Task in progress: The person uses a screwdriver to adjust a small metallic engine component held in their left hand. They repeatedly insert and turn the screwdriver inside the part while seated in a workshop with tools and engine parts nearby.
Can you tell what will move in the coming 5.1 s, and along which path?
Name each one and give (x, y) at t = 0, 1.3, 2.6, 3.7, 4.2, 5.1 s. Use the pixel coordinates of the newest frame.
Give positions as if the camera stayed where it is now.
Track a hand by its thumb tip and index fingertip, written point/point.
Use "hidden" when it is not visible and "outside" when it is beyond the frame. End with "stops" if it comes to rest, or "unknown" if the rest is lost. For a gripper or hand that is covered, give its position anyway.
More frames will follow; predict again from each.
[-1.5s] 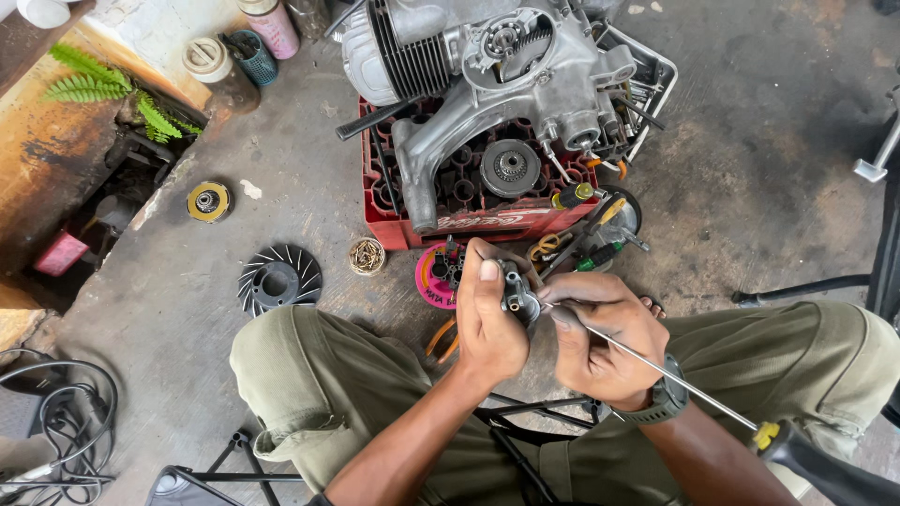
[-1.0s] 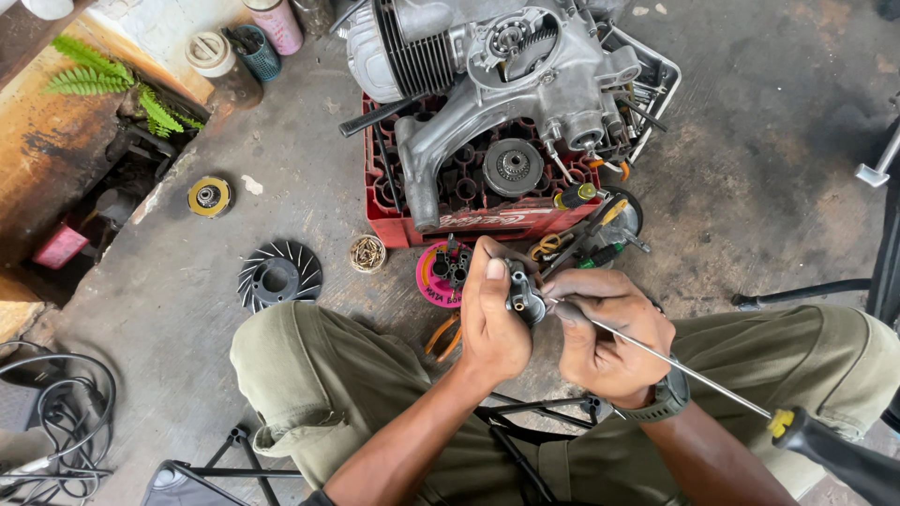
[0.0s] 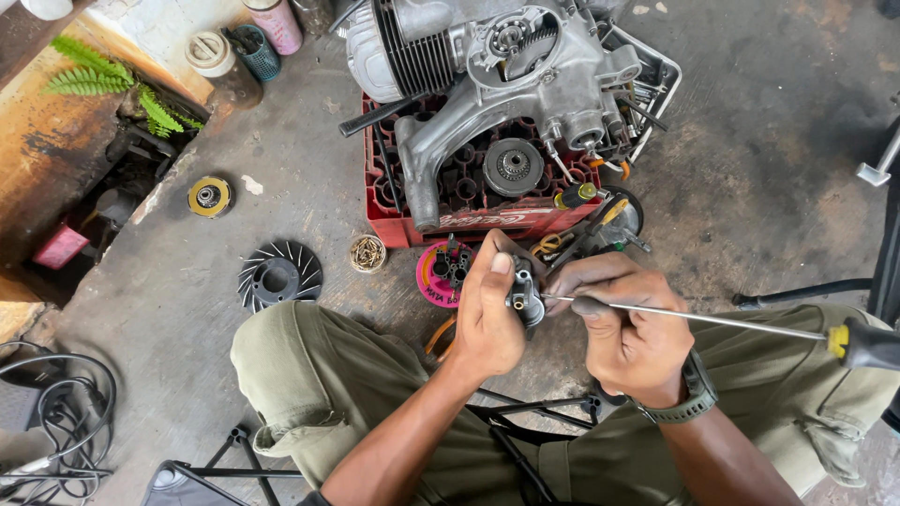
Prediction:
small grey metal carburetor part: (525, 292) (539, 297) (536, 293) (530, 298) (536, 301) (547, 307)
long screwdriver with black and yellow handle: (773, 329) (759, 295) (765, 287) (842, 256) (824, 274) (787, 341)
left hand: (499, 256)/(537, 273) (512, 259)/(536, 278) (515, 255)/(540, 277) (523, 252)/(556, 280) (529, 260)/(567, 284) (543, 318)/(559, 274)
right hand: (580, 286)/(582, 299) (576, 288)/(579, 299) (580, 282)/(579, 289) (670, 285)/(670, 276) (651, 296)/(649, 283) (632, 315)/(625, 305)

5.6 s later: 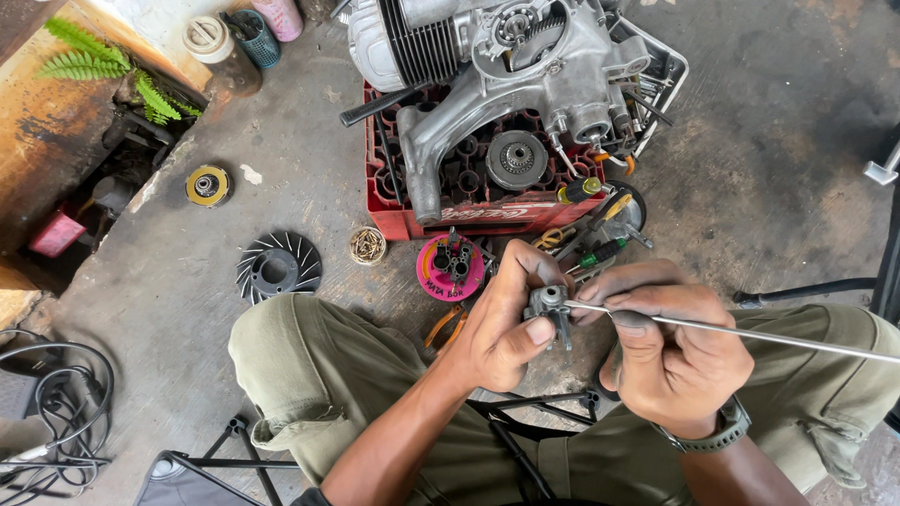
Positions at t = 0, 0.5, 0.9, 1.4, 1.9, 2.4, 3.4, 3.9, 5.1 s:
small grey metal carburetor part: (550, 311) (551, 316) (549, 315) (549, 311) (540, 325) (532, 329) (530, 326) (529, 326) (529, 318)
long screwdriver with black and yellow handle: (799, 342) (795, 297) (799, 291) (797, 288) (815, 351) (800, 374) (790, 338) (790, 326) (770, 341)
left hand: (546, 323)/(554, 291) (537, 302)/(544, 300) (536, 292)/(544, 294) (540, 288)/(551, 290) (531, 314)/(550, 305) (527, 305)/(559, 315) (529, 300)/(545, 310) (525, 299)/(540, 313) (522, 293)/(541, 302)
right hand: (635, 322)/(625, 305) (627, 303)/(619, 293) (618, 295)/(619, 290) (611, 291)/(609, 288) (637, 329)/(629, 312) (628, 330)/(626, 316) (604, 317)/(606, 314) (607, 314)/(608, 314) (589, 312)/(592, 308)

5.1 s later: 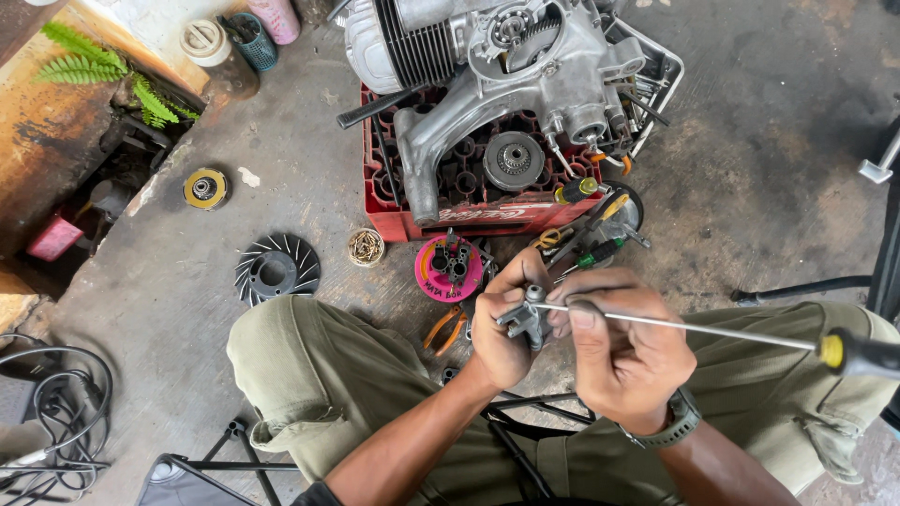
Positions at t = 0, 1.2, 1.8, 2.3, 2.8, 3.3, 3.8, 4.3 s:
small grey metal carburetor part: (526, 318) (543, 326) (551, 315) (555, 312) (554, 311) (555, 305) stops
long screwdriver with black and yellow handle: (762, 337) (796, 353) (813, 396) (817, 407) (818, 405) (823, 432) (824, 434) (824, 423)
left hand: (519, 293)/(538, 302) (538, 337)/(548, 299) (581, 338)/(544, 292) (581, 349)/(545, 287) (568, 342)/(543, 285) (555, 338)/(545, 281) (560, 338)/(543, 282) (564, 336)/(551, 275)
right hand: (584, 311)/(587, 307) (638, 328)/(640, 324) (671, 344)/(677, 331) (654, 340)/(672, 332) (648, 339)/(675, 334) (645, 344)/(655, 338) (640, 343)/(649, 338) (652, 336)/(669, 331)

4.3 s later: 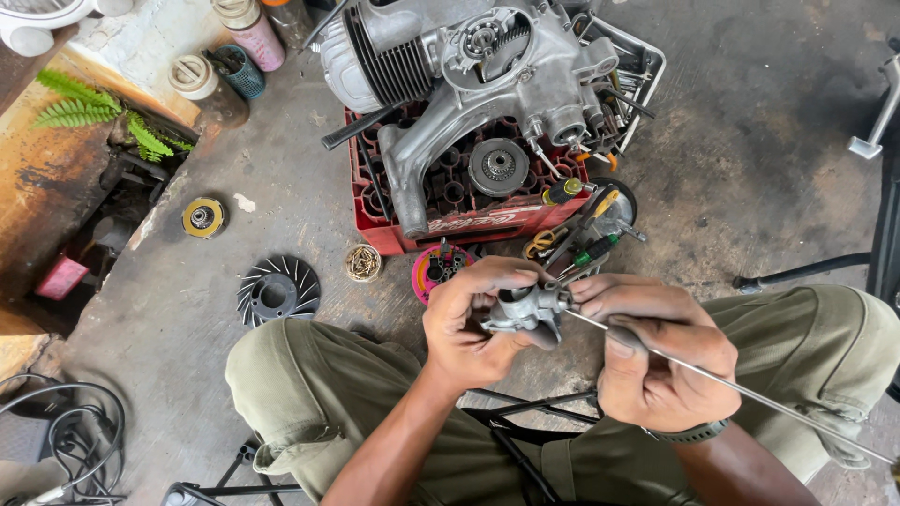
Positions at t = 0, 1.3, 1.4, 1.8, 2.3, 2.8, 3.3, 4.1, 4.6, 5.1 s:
long screwdriver with black and yellow handle: (790, 413) (781, 365) (778, 360) (779, 368) (783, 366) (781, 362) (761, 377) (741, 366) (734, 340) (735, 326)
left hand: (538, 342)/(524, 283) (563, 318)/(535, 268) (558, 312)/(533, 264) (541, 297)/(532, 268) (561, 313)/(532, 266) (528, 291)/(533, 270) (518, 290)/(540, 273) (512, 285)/(537, 269) (519, 284)/(532, 272) (523, 283)/(535, 268)
right hand: (624, 336)/(638, 330) (627, 319)/(642, 321) (619, 317)/(634, 322) (606, 318)/(623, 322) (605, 311)/(624, 314) (602, 314)/(620, 317) (592, 331)/(607, 327) (589, 333)/(603, 326) (587, 326)/(603, 316) (587, 320)/(606, 312)

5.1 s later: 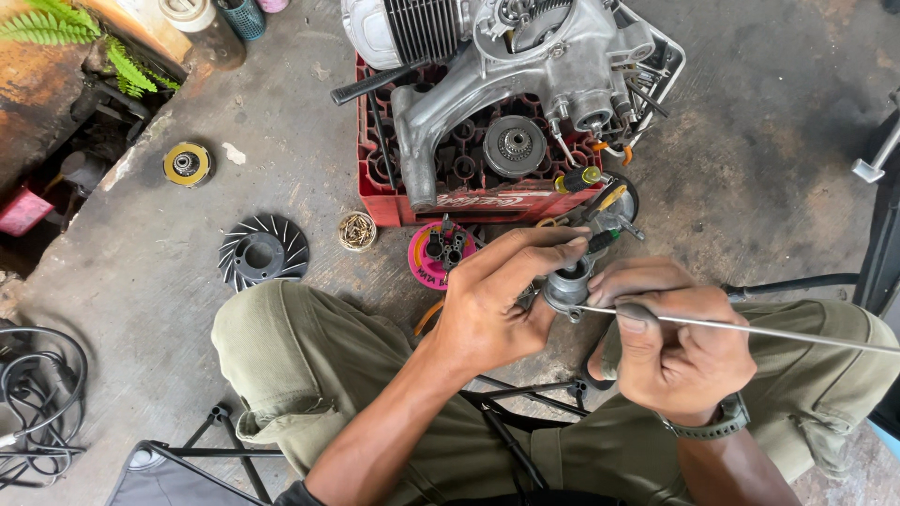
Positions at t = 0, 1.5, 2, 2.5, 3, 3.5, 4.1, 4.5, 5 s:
long screwdriver with black and yellow handle: (804, 337) (802, 325) (802, 356) (805, 376) (802, 359) (803, 326) (800, 348) (815, 354) (833, 359)
left hand: (560, 269)/(579, 254) (554, 276)/(585, 254) (562, 278)/(582, 253) (558, 278)/(582, 252) (561, 278)/(581, 254) (561, 279)/(576, 247) (571, 269)/(581, 235) (592, 314)/(588, 220) (584, 293)/(586, 256)
right hand: (634, 315)/(654, 308) (619, 313)/(641, 307) (628, 320)/(654, 314) (616, 321)/(641, 315) (617, 321)/(631, 313) (639, 308)/(654, 299) (638, 312)/(650, 302) (643, 294)/(661, 286) (681, 308)/(691, 312)

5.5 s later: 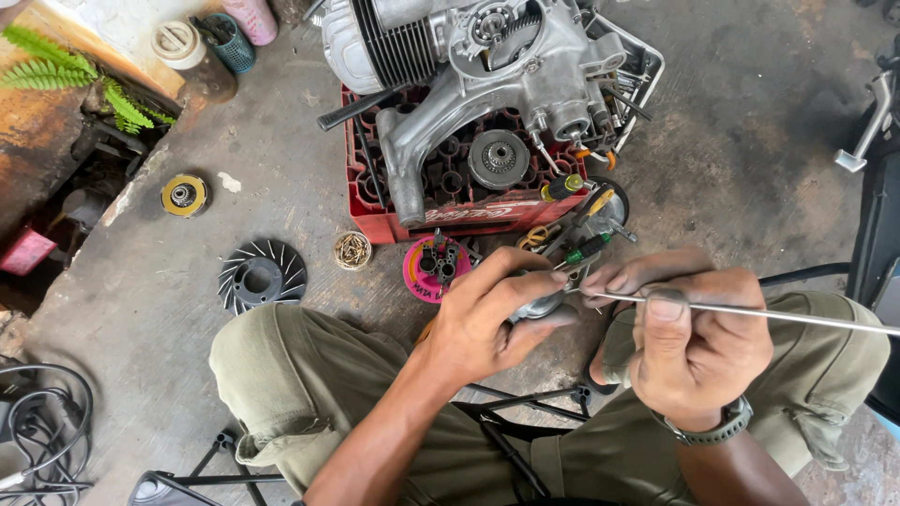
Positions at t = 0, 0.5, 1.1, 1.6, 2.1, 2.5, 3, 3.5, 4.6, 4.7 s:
long screwdriver with black and yellow handle: (807, 318) (818, 334) (812, 378) (808, 381) (810, 367) (810, 367) (812, 371) (809, 327) (814, 306) (815, 320)
left hand: (567, 326)/(559, 281) (566, 348)/(547, 290) (561, 331)/(550, 279) (560, 326)/(553, 276) stops
right hand: (667, 301)/(668, 297) (665, 321)/(667, 312) (643, 337)/(633, 319) (625, 326)/(606, 312) (623, 317)/(619, 307) (623, 315)/(617, 305) (622, 325)/(619, 304) (622, 315)/(609, 297) (637, 305)/(622, 289) (634, 313)/(617, 291)

